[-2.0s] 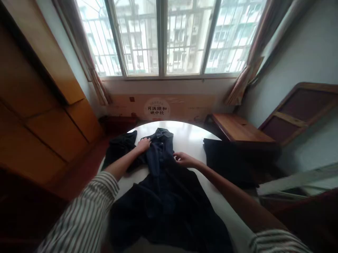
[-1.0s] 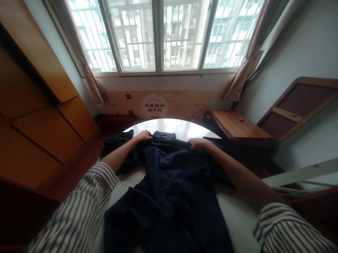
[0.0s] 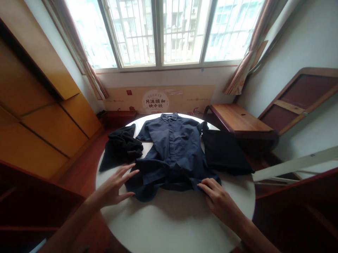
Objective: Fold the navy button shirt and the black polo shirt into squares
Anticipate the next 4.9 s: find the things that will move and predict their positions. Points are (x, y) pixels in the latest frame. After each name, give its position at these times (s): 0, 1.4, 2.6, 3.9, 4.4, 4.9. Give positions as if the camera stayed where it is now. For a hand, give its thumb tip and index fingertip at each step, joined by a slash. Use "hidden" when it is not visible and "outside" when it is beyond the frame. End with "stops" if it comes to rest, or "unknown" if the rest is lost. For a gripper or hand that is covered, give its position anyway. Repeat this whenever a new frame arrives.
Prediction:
navy button shirt: (171, 149) (172, 164) stops
left hand: (132, 188)/(138, 171) (127, 195)/(132, 179) (155, 139)/(157, 136) (156, 140)/(158, 136) (156, 139)/(157, 137) (166, 134)/(165, 129)
right hand: (204, 191)/(196, 185) (154, 234)/(158, 210) (144, 226)/(147, 228) (158, 235)/(147, 227) outside/(164, 251) (159, 173)/(158, 159)

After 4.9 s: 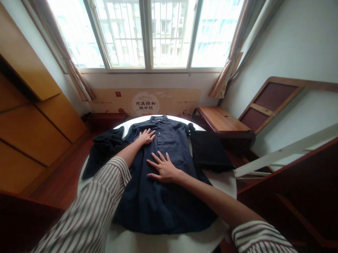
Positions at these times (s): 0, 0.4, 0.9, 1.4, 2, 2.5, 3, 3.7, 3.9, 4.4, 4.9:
left hand: (155, 136)/(155, 131) (155, 135)/(154, 130) (170, 150)/(172, 143) (166, 152)/(168, 144) unknown
right hand: (148, 175)/(147, 161) (159, 235)/(149, 202) (217, 205)/(206, 194) (205, 163)/(204, 165) (189, 119)/(187, 117) (194, 120)/(196, 122) (194, 122)/(194, 118) (211, 191)/(207, 179) (210, 189)/(207, 181) (139, 195)/(134, 179) (136, 199)/(130, 183)

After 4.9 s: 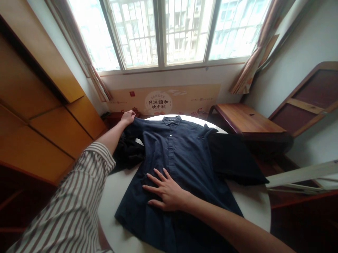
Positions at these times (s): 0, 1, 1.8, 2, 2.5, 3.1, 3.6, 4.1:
navy button shirt: (172, 169) (172, 170) (172, 175) (172, 175) (171, 173) (170, 166) stops
left hand: (136, 117)/(136, 116) (122, 205)/(119, 213) (142, 135)/(141, 131) (137, 130)/(137, 127) (136, 132)/(136, 131) (154, 129)/(154, 128) stops
right hand: (149, 205)/(143, 187) (150, 210)/(144, 189) (126, 200)/(123, 198) (131, 193)/(126, 191) (125, 252)/(111, 232) outside/(114, 243) (134, 196)/(132, 168) (162, 156)/(161, 148)

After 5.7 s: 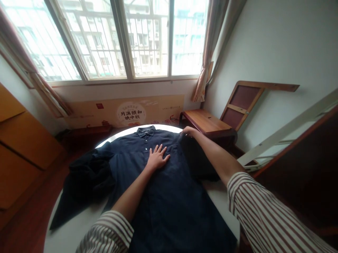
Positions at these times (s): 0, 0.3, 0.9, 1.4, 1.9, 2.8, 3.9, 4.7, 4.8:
left hand: (170, 156)/(167, 147) (168, 154)/(166, 144) (169, 157)/(168, 148) (169, 157)/(170, 151) (154, 148)/(157, 145) (126, 147)/(131, 139) (112, 191)/(108, 199) (116, 193)/(107, 185) (115, 188)/(108, 181)

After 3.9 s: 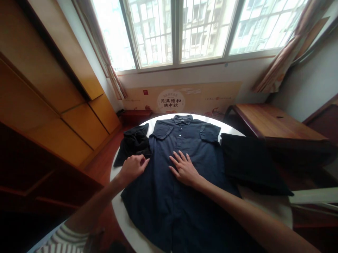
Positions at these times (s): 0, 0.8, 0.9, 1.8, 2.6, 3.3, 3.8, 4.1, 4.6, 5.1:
left hand: (149, 159)/(145, 164) (150, 162)/(145, 154) (150, 158)/(146, 152) (149, 146)/(148, 148) (150, 144)/(148, 148) (139, 151)/(137, 151) (134, 184)/(129, 180) (132, 187)/(126, 188) (127, 183)/(122, 178) (181, 146)/(183, 141)
right hand: (170, 168)/(169, 157) (153, 175)/(149, 161) (150, 177)/(147, 162) unknown

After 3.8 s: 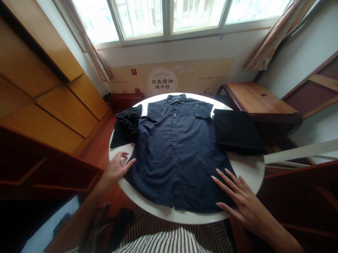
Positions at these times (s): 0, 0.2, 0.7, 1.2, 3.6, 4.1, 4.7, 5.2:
navy button shirt: (174, 142) (174, 142) (174, 142) (174, 142) (173, 144) (180, 145) (194, 146) (203, 150)
left hand: (134, 160)/(130, 158) (133, 163)/(128, 164) (128, 159)/(123, 156) (176, 124)/(178, 119) (154, 106)/(151, 105) unknown
right hand: (219, 201)/(214, 177) (218, 200)/(213, 177) (220, 197)/(214, 177) (177, 124)/(177, 120) unknown

